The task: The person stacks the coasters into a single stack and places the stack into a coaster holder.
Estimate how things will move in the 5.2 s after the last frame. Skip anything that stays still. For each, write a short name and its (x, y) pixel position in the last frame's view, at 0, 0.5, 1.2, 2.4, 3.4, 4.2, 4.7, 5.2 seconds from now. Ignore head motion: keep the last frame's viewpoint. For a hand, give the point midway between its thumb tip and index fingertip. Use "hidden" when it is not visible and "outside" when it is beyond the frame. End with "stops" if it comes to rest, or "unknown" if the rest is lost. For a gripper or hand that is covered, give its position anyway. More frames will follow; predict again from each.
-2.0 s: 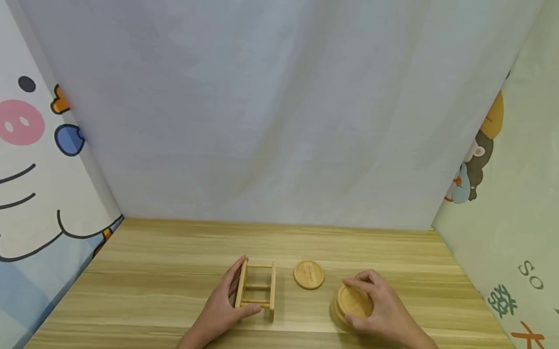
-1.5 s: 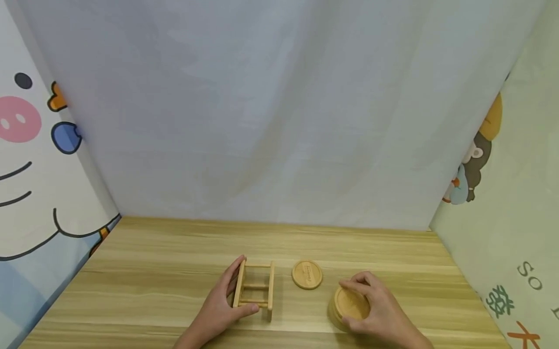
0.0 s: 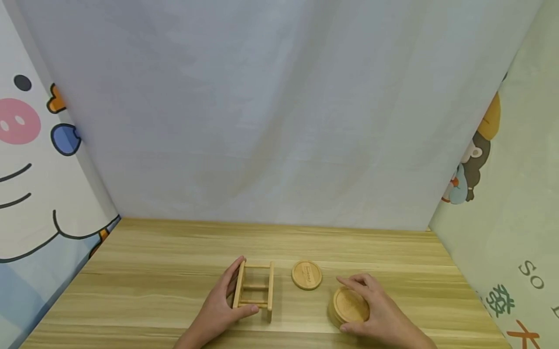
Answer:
right hand: (330, 293) (329, 294) (322, 272) (303, 262) (299, 260) (298, 263) (298, 264) (297, 268)

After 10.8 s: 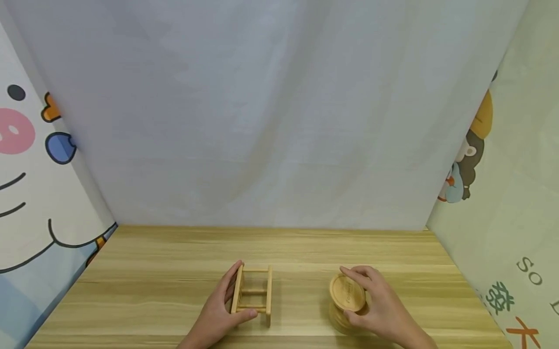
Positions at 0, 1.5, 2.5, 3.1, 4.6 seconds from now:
round wooden coaster: (348, 293) (351, 304) stops
left hand: (248, 275) (248, 274) (247, 273) (241, 256) (327, 280)
right hand: (334, 283) (337, 293) (340, 296) (341, 300) (340, 303)

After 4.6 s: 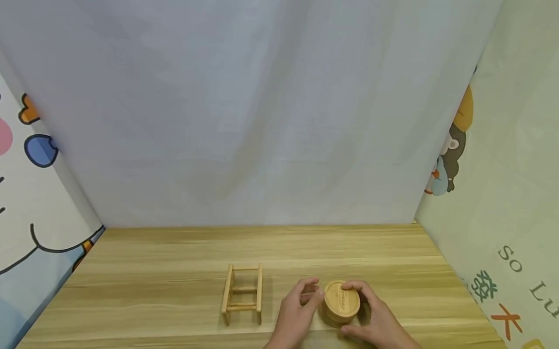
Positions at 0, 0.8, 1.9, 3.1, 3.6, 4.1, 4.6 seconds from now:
left hand: (317, 276) (325, 280) (320, 287) (311, 277) (316, 279) (327, 281) (324, 285)
right hand: (331, 299) (328, 299) (324, 306) (324, 286) (326, 280) (331, 279) (331, 283)

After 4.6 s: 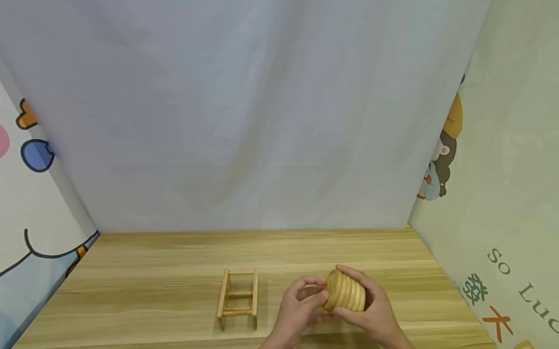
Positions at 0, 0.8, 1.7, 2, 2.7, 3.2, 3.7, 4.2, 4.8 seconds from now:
stack of wooden coasters: (345, 293) (342, 295) (327, 302) (316, 299) (280, 292) (255, 285) (237, 286) (233, 286) (229, 287)
left hand: (322, 281) (326, 279) (308, 284) (297, 281) (263, 274) (241, 271) (226, 271) (222, 272) (218, 272)
right hand: (329, 278) (325, 283) (308, 290) (296, 289) (261, 284) (237, 280) (220, 281) (217, 281) (213, 282)

